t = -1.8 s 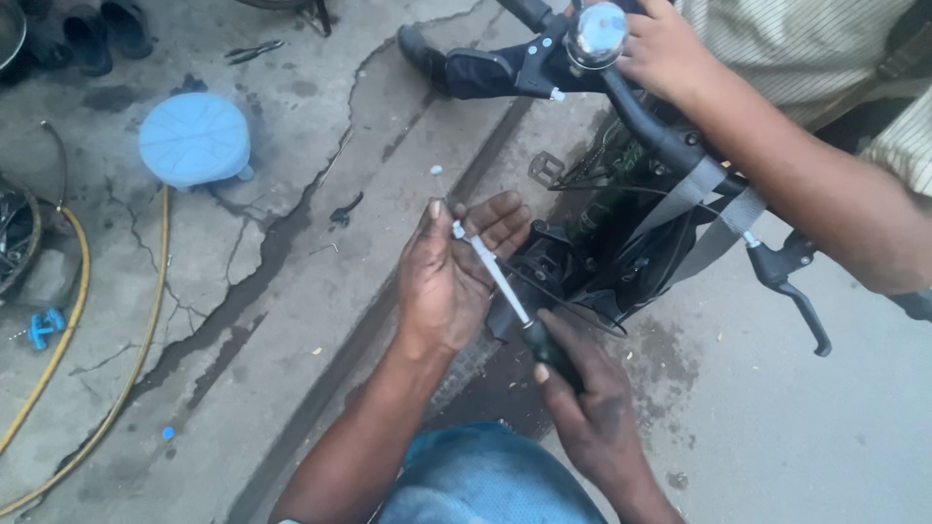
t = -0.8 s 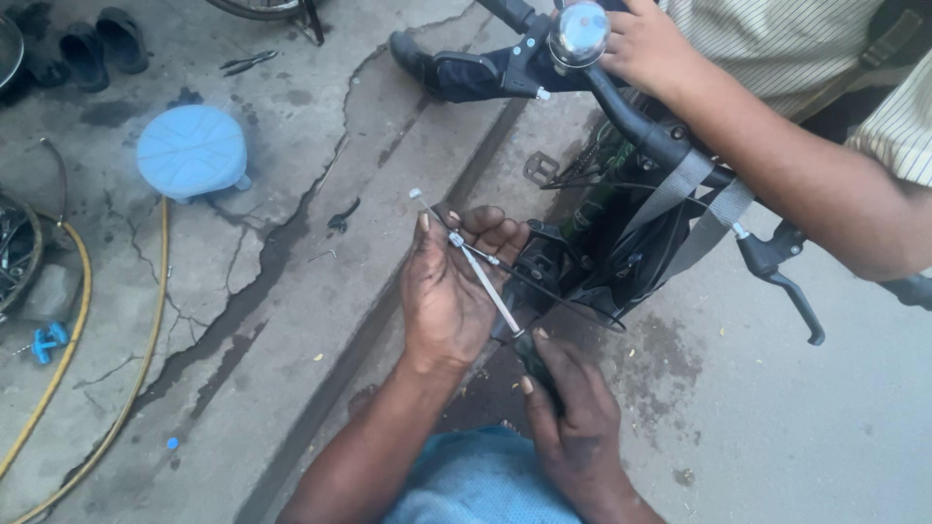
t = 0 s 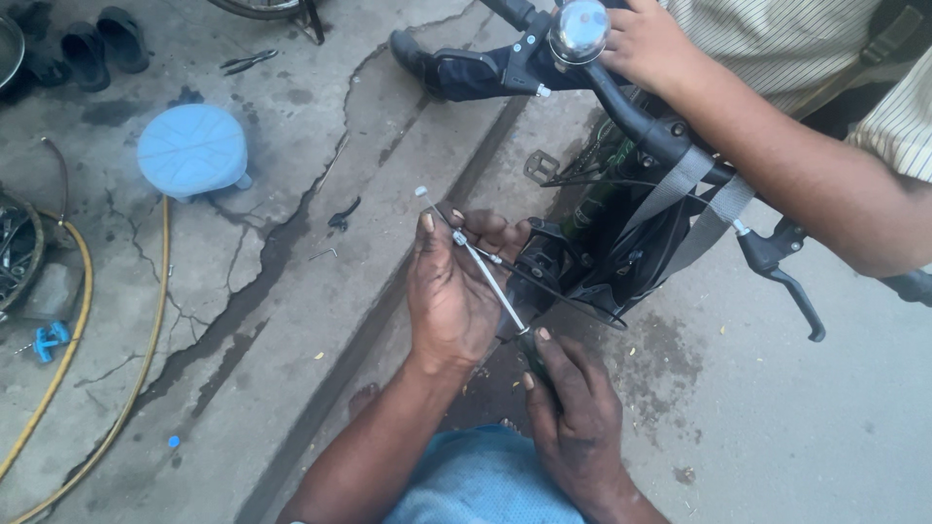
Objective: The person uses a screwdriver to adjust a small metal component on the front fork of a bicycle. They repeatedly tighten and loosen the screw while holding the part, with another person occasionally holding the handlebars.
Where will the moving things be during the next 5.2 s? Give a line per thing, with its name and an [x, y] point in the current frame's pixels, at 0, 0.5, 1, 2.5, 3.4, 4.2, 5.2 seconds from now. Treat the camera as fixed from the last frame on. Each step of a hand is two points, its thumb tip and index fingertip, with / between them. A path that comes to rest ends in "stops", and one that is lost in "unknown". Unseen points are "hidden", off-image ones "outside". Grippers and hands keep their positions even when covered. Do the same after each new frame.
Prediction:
screwdriver with dark green handle: [521, 329] [521, 331] [522, 328] [552, 258] [543, 344] [550, 347] [518, 343]
brake cable with metal adjuster: [460, 239] [461, 241] [464, 241] [532, 273] [490, 251] [492, 251] [498, 250]
left hand: [426, 218]/[459, 224] [429, 224]/[460, 229] [432, 228]/[465, 231] [519, 275]/[540, 257] [469, 240]/[495, 233] [471, 243]/[504, 241] [481, 239]/[497, 237]
right hand: [532, 378]/[542, 335] [533, 381]/[544, 340] [532, 377]/[542, 338] [541, 299]/[544, 281] [555, 391]/[564, 338] [564, 395]/[571, 344] [542, 356]/[511, 357]

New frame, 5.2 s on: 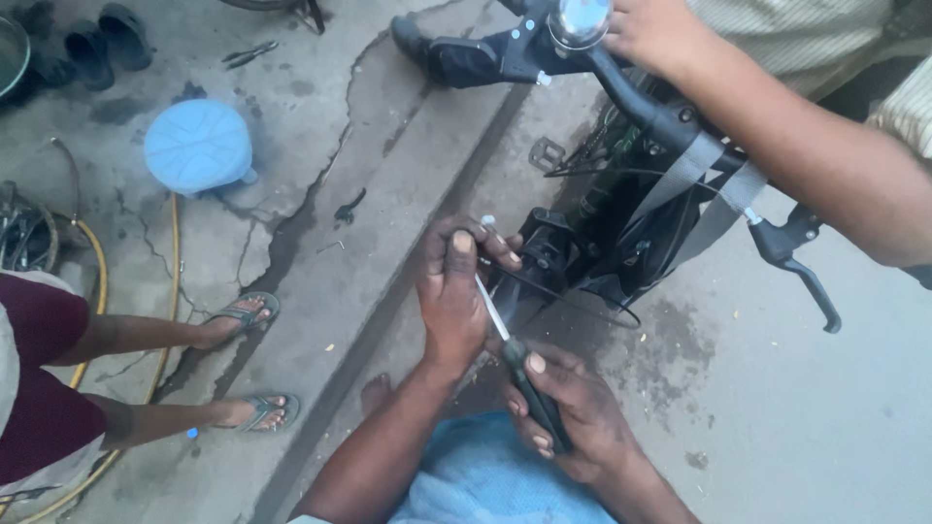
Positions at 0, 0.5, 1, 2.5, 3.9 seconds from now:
screwdriver with dark green handle: [510, 345] [515, 328] stops
brake cable with metal adjuster: [485, 250] [452, 240] [448, 239] [458, 242] [470, 246]
left hand: [466, 240]/[482, 237] [427, 221]/[453, 213] [423, 231]/[443, 223] [433, 228]/[460, 224] [441, 225]/[476, 228]
right hand: [534, 358]/[503, 359] [534, 385]/[541, 332] [532, 382]/[542, 328] [542, 383]/[551, 328] [526, 376]/[538, 329]

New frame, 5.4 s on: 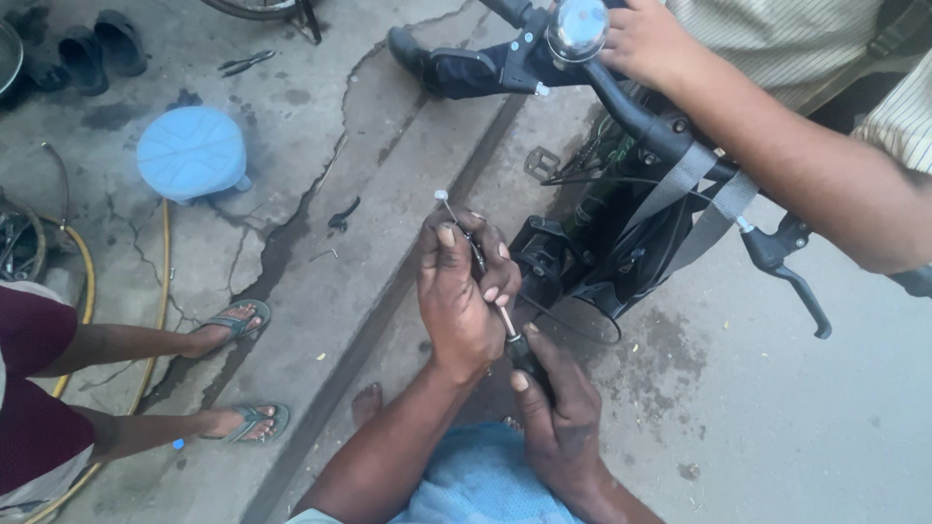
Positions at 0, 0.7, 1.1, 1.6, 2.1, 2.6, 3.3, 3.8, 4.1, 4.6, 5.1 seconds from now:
screwdriver with dark green handle: [511, 333] [509, 329] [505, 321] [503, 325] [496, 329] [504, 326] [523, 323] [596, 298] [546, 210] [555, 237] [553, 241]
brake cable with metal adjuster: [473, 245] [471, 242] [464, 240] [457, 232] [462, 238] [462, 241] [458, 235] [479, 249] [502, 264] stops
left hand: [441, 229]/[474, 225] [439, 227]/[468, 226] [432, 226]/[460, 221] [428, 225]/[455, 216] [435, 220]/[463, 221] [437, 224]/[460, 226] [433, 223]/[459, 219] [457, 232]/[483, 233] [493, 249]/[507, 243] [481, 245]/[494, 242] [482, 249]/[495, 250]
right hand: [520, 377]/[532, 334] [519, 373]/[529, 332] [516, 366]/[526, 322] [512, 369]/[523, 323] [509, 359]/[502, 328] [532, 342]/[505, 333] [543, 372]/[538, 326] [564, 337]/[593, 310] [507, 252]/[523, 226] [514, 265]/[522, 242] [515, 269]/[515, 256]

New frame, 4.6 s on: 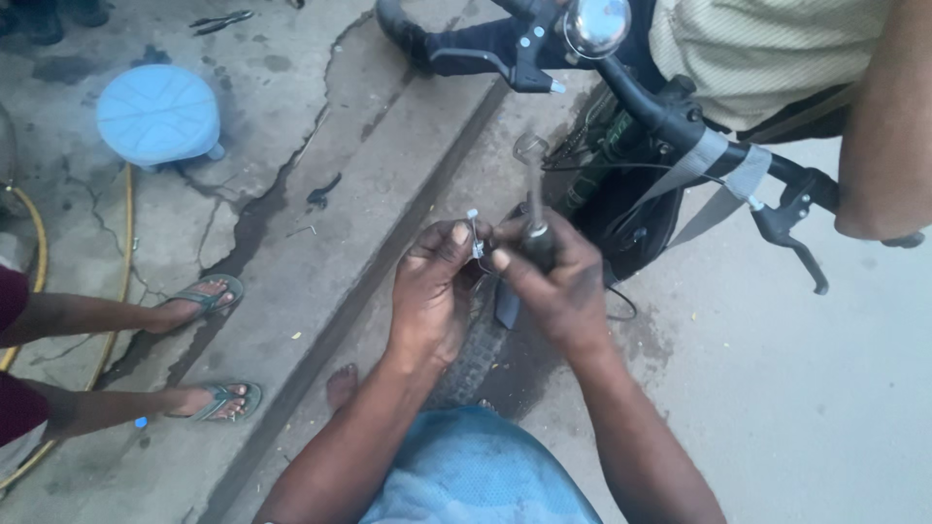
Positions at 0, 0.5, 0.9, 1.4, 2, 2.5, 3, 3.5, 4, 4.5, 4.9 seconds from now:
screwdriver with dark green handle: [536, 223] [534, 226] [519, 237] [499, 250] [512, 226] [521, 268] [518, 278] [518, 290] [544, 291] [555, 301] [561, 299]
brake cable with metal adjuster: [478, 250] [478, 253] [491, 252] [487, 254] [476, 261] [483, 270] [477, 270] [493, 281] [500, 297] [512, 310] [522, 317]
left hand: [460, 231]/[473, 228] [461, 235]/[474, 236] [477, 255]/[492, 239] [479, 258]/[483, 242] [466, 252]/[471, 245] [474, 265]/[479, 260] [459, 262]/[466, 255] [493, 291]/[490, 273] [502, 306]/[501, 284] [510, 318]/[504, 301] [520, 324]/[524, 307]
right hand: [494, 252]/[502, 228] [495, 256]/[495, 242] [489, 267]/[494, 253] [493, 277]/[510, 275] [486, 248]/[513, 247] [494, 285]/[511, 279] [494, 298]/[495, 288] [509, 293]/[520, 282] [506, 317]/[512, 308] [518, 330]/[519, 318] [536, 333]/[529, 322]

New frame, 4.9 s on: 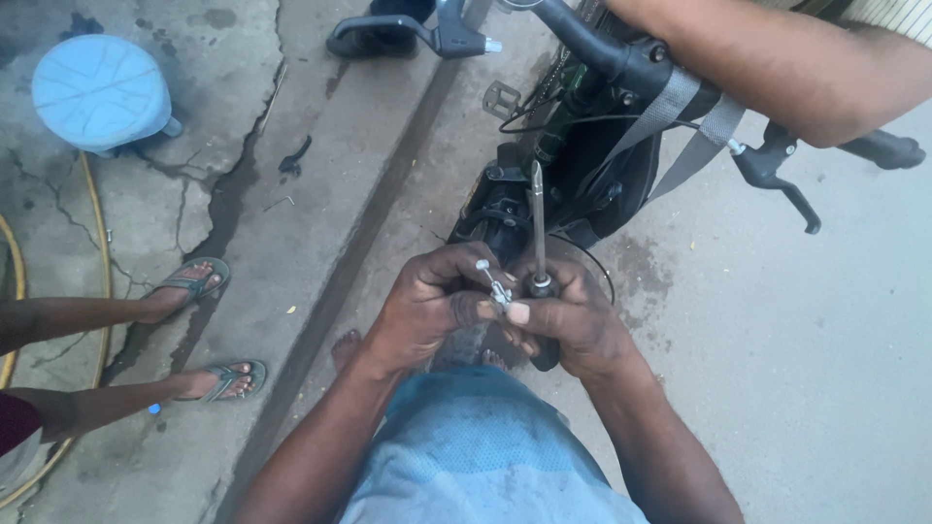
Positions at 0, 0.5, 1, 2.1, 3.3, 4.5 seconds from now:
screwdriver with dark green handle: [540, 272] [529, 277] [532, 281] [495, 333] [480, 232] [473, 335]
brake cable with metal adjuster: [501, 294] [482, 276] [466, 270] [436, 372] [440, 274] [384, 268]
left hand: [497, 303]/[500, 285] [468, 272]/[483, 258] [447, 262]/[460, 253] [368, 216]/[411, 209] [443, 292]/[447, 255] [350, 243]/[393, 252]
right hand: [515, 311]/[509, 298] [495, 310]/[495, 289] [493, 306]/[494, 285] [521, 384]/[517, 326] [489, 282]/[516, 247] [509, 377]/[495, 334]

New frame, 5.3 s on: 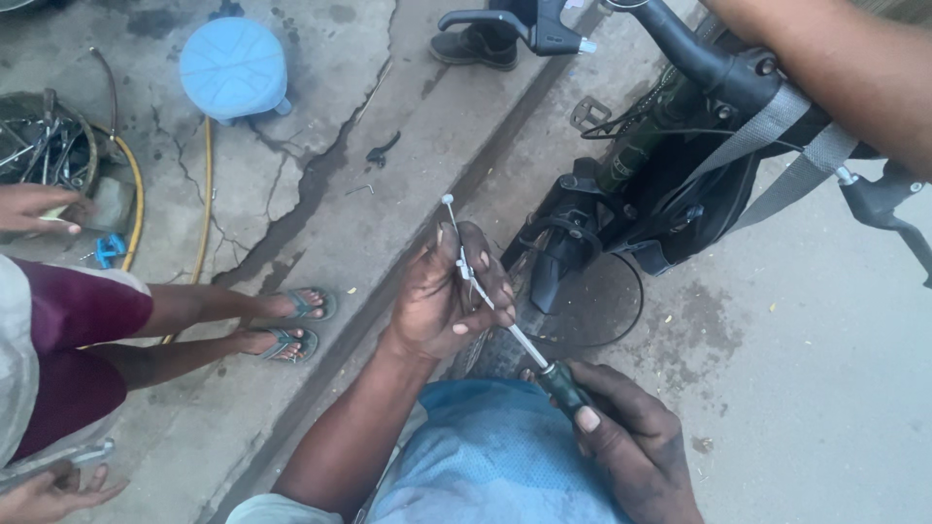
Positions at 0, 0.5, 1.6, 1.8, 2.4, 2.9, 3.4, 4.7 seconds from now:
screwdriver with dark green handle: [545, 365] [552, 353] [532, 328] [546, 336] [548, 343] [525, 327] [508, 326] [525, 343]
brake cable with metal adjuster: [465, 268] [472, 280] [471, 253] [472, 251] [483, 257] [490, 233] [475, 224] [477, 238]
left hand: [440, 228]/[475, 267] [471, 241]/[491, 275] [456, 210]/[486, 243] [451, 210]/[490, 238] [472, 224]/[505, 252] [485, 216]/[490, 225] [475, 210]/[473, 219] [443, 212]/[488, 221]
right hand: [581, 416]/[569, 374] [586, 386]/[565, 343] [557, 352]/[538, 324] [570, 361]/[555, 327] [569, 372]/[557, 332] [531, 361]/[542, 313] [515, 352]/[522, 310] [542, 390]/[550, 339]

